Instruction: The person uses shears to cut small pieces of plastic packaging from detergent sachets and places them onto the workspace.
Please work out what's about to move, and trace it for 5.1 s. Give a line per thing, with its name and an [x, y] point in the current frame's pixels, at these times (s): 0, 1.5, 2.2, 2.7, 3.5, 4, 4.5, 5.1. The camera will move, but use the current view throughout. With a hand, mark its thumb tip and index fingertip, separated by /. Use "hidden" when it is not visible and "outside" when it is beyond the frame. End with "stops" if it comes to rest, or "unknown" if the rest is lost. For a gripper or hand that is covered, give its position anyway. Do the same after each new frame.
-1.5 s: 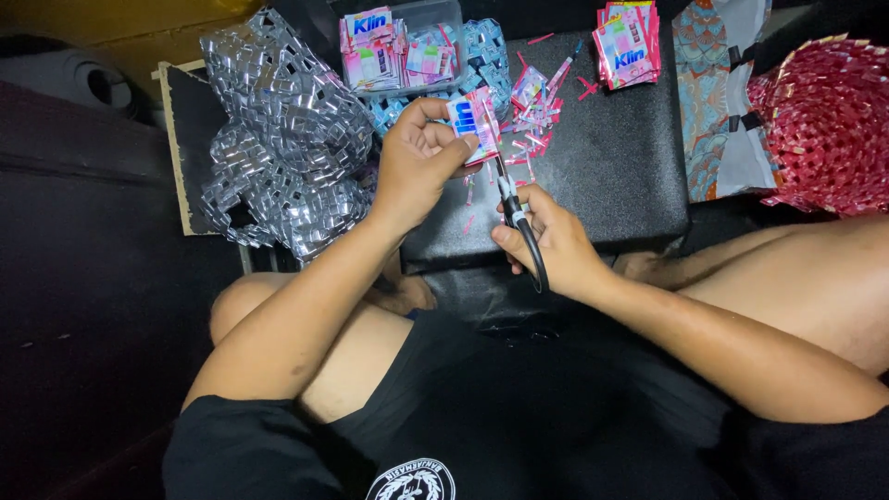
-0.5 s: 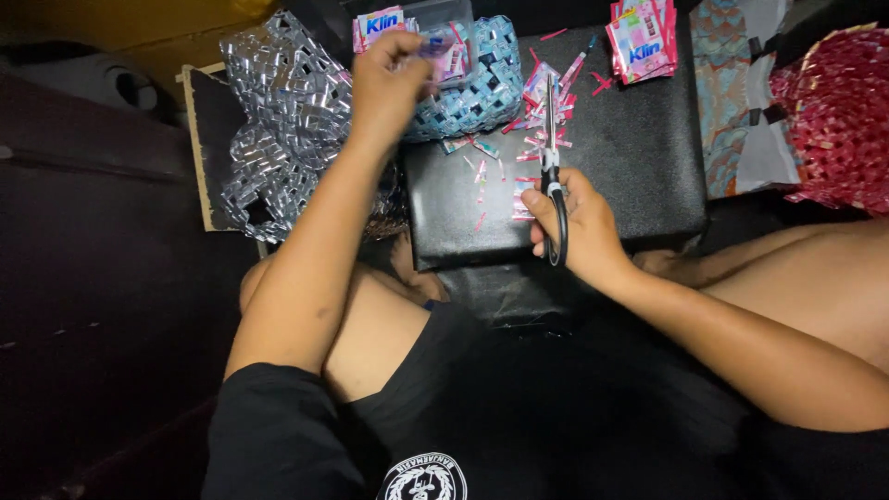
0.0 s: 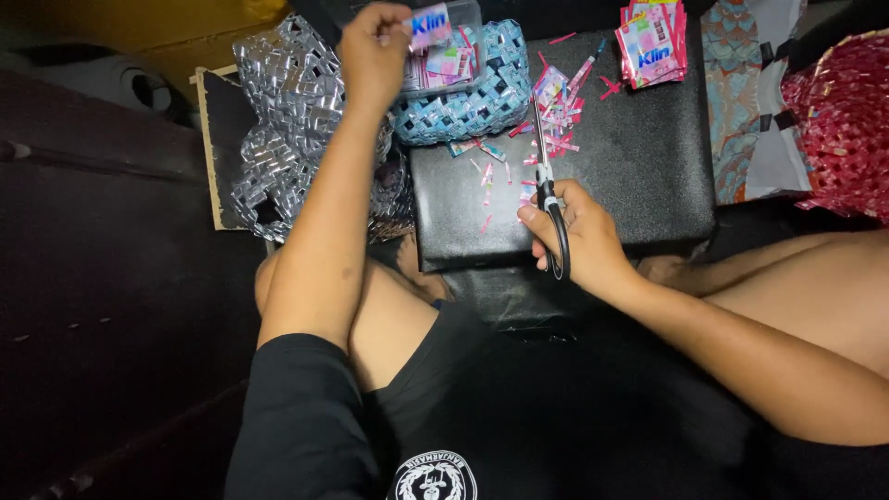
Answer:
black and white shears: [545, 175] [653, 104] [629, 80] [605, 100] [602, 105] [603, 111] [595, 113] [576, 130]
sachet piece with blue Klin logo: [429, 25] [387, 28] stops
pink sachet piece with green patch: [528, 194] [533, 209] [529, 138] [551, 165] [541, 167] [549, 162] [542, 157] [535, 167]
left hand: [402, 31]/[407, 18] [530, 198]/[525, 175] [512, 177]/[510, 101] [539, 179]/[543, 177] [542, 188]/[504, 183] [546, 183]/[519, 170] [552, 193]/[549, 162] [536, 179]/[537, 171]
right hand: [526, 213]/[534, 206] [624, 138]/[618, 136] [567, 153]/[605, 110] [562, 168]/[603, 108] [559, 177]/[589, 123] [559, 178]/[594, 121] [555, 186]/[590, 123] [548, 198]/[570, 140]

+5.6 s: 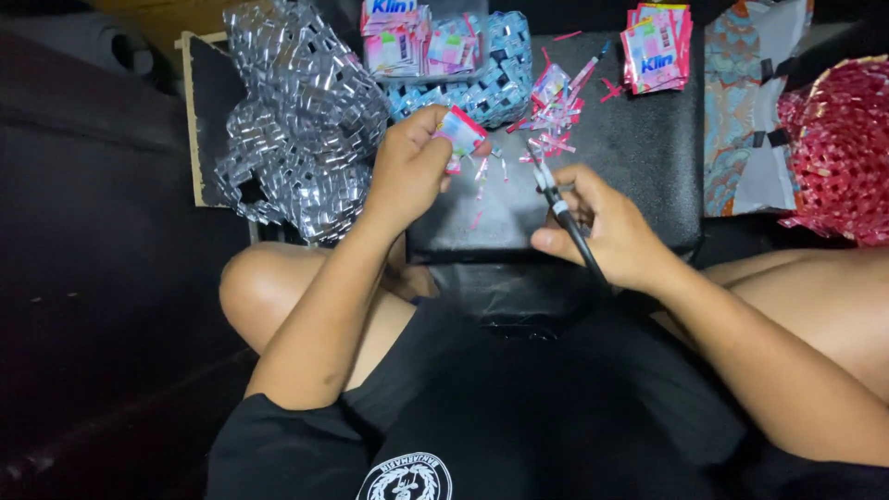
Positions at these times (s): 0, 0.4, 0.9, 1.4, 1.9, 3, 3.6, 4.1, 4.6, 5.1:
black and white shears: [549, 187] [518, 206] [514, 204] [513, 202] [512, 202] [533, 182] [576, 155] [586, 132] [589, 122] [546, 184]
pink sachet piece with green patch: [460, 135] [462, 150] [472, 154] [473, 157] [471, 157] [469, 158] [518, 201] [540, 222] [519, 192] [466, 153]
left hand: [444, 146]/[469, 138] [446, 160]/[476, 161] [451, 166]/[480, 170] [456, 169]/[482, 173] [454, 168]/[480, 171] [455, 171]/[485, 169] [503, 215]/[527, 208] [530, 276]/[540, 241] [530, 195]/[529, 189] [474, 172]/[477, 153]
right hand: [538, 241]/[549, 191] [518, 254]/[518, 219] [517, 247]/[517, 220] [518, 248]/[517, 220] [514, 248]/[514, 221] [523, 235]/[531, 199] [544, 208]/[575, 155] [565, 199]/[580, 142] [562, 189]/[577, 145] [546, 241]/[559, 185]

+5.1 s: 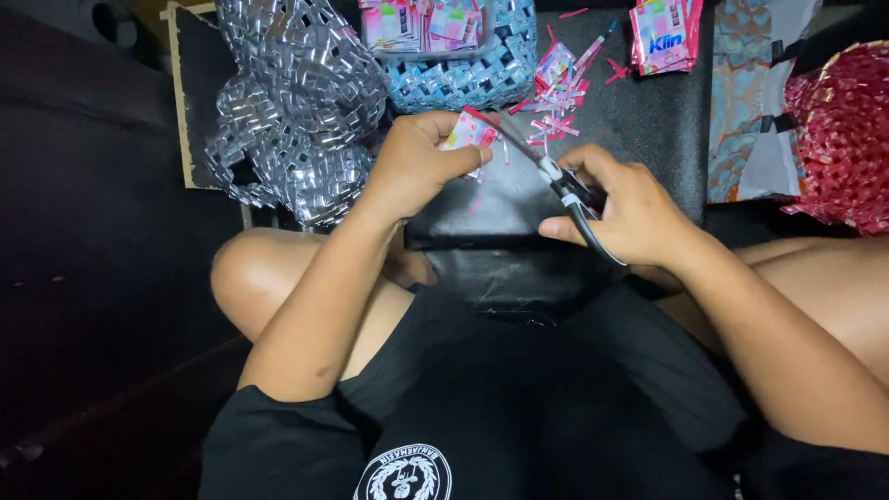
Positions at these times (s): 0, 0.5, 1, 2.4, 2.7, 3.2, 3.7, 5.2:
black and white shears: [550, 171] [544, 173] [544, 175] [588, 120] [681, 93] [616, 101] [532, 170] [538, 167]
pink sachet piece with green patch: [469, 137] [478, 150] [483, 154] [545, 200] [574, 163] [536, 131] [499, 96] [512, 106]
left hand: [478, 157]/[480, 138] [483, 175]/[494, 156] [484, 180]/[491, 163] [556, 195]/[551, 211] [558, 217]/[564, 181] [522, 166]/[523, 122] [500, 140]/[478, 81] [515, 144]/[496, 91]
right hand: [549, 229]/[564, 172] [542, 229]/[559, 176] [543, 231]/[560, 178] [560, 184]/[564, 155] [599, 169]/[646, 108] [569, 172]/[602, 125] [520, 225]/[524, 186] [525, 211]/[528, 191]

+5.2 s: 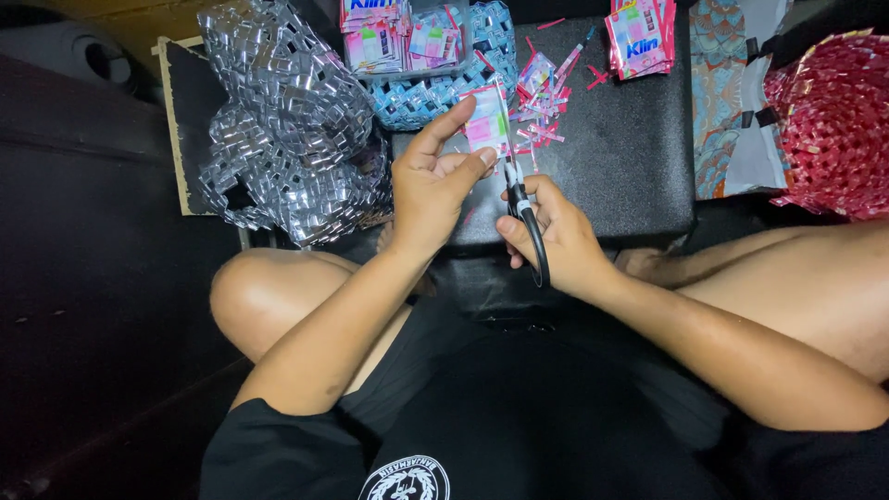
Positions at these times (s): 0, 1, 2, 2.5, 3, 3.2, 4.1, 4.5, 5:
black and white shears: [514, 176] [585, 118] outside outside outside outside [620, 17] [618, 8] outside
pink sachet piece with green patch: [485, 119] [517, 163] [435, 17] [422, 19] stops
whole pink Klin sachet: [638, 37] [638, 37] [638, 37] [638, 37] [638, 37] [638, 37] [638, 37] outside [638, 6]
left hand: [490, 156]/[468, 106] [519, 172]/[511, 120] [471, 203]/[477, 201] [471, 206]/[477, 202] [469, 207]/[473, 202] [473, 210]/[478, 204] [489, 217]/[486, 204] [493, 211]/[494, 195] [515, 190]/[501, 176]
right hand: [504, 220]/[507, 200] [547, 181]/[581, 133] [482, 5]/outside [454, 10]/outside [463, 6]/outside [459, 12]/outside [632, 56]/[649, 15] [637, 44]/[650, 4] [696, 7]/outside

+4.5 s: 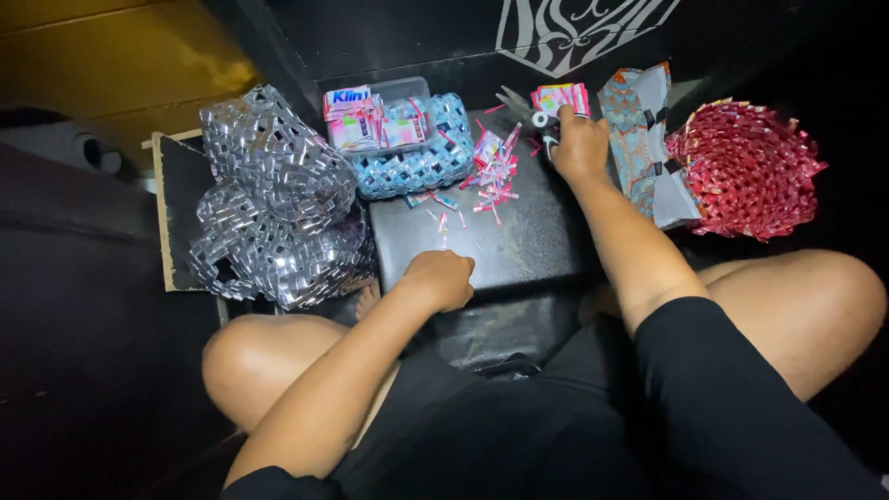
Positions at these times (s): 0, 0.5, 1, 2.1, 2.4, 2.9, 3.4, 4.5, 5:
black and white shears: [540, 119] [570, 100] [534, 186] [515, 261] [511, 256] [509, 252] [510, 247] [580, 192] [564, 198]
whole pink Klin sachet: [560, 104] [554, 123] [476, 201] [453, 198] [461, 201] [458, 201] [465, 208] [500, 232] [491, 241]
left hand: [464, 284]/[463, 270] [481, 264]/[467, 253] [478, 218]/[476, 211] [455, 202]/[443, 193] [461, 207]/[451, 197] [459, 209]/[450, 199] [466, 217]/[457, 206] [499, 243]/[486, 224] [485, 245]/[478, 205]
right hand: [560, 143]/[563, 116] [595, 120]/[596, 86] [496, 236]/[511, 200] [498, 306]/[498, 269] [498, 296]/[498, 268] [496, 290]/[498, 273] [498, 282]/[499, 268] [533, 237]/[553, 207] [522, 248]/[542, 211]

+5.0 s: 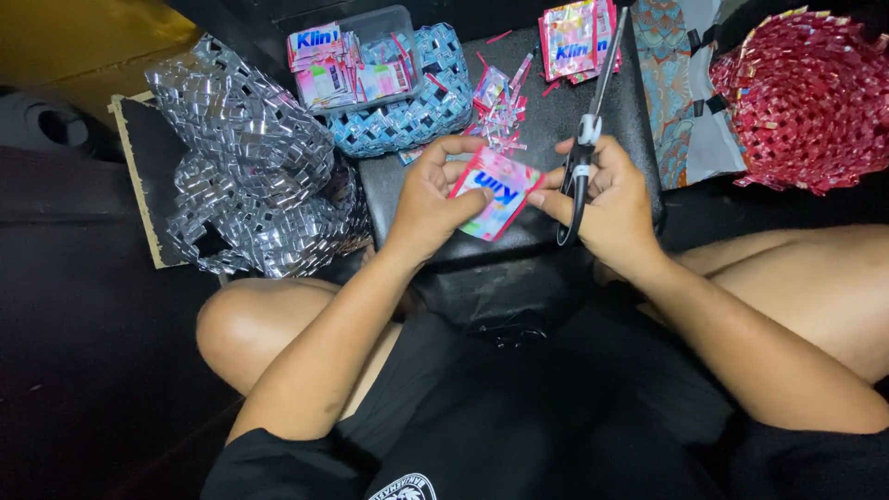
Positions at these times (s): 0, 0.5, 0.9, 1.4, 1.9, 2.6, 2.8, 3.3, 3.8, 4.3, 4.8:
black and white shears: [589, 132] [591, 132] [518, 192] [511, 190] [509, 192] [510, 188] [511, 188] [511, 186] [584, 127] [566, 147] [500, 200]
whole pink Klin sachet: [493, 193] [495, 177] [442, 131] [443, 134] [442, 138] [450, 145] [451, 145] [459, 155] [483, 174] [480, 134] [466, 123]
left hand: [490, 195]/[481, 145] [494, 184]/[491, 168] [445, 140]/[428, 121] [446, 145]/[429, 128] [450, 148]/[431, 130] [457, 155]/[440, 136] [459, 155]/[440, 136] [466, 163]/[446, 136] [494, 178]/[474, 154] [458, 155]/[437, 128] [452, 155]/[442, 118]
right hand: [534, 197]/[561, 150] [529, 193]/[558, 151] [503, 242]/[507, 206] [501, 238]/[503, 209] [500, 237]/[501, 212] [500, 233]/[502, 211] [498, 234]/[503, 213] [498, 228]/[504, 211] [536, 186]/[557, 151] [531, 194]/[543, 167] [486, 249]/[489, 219]

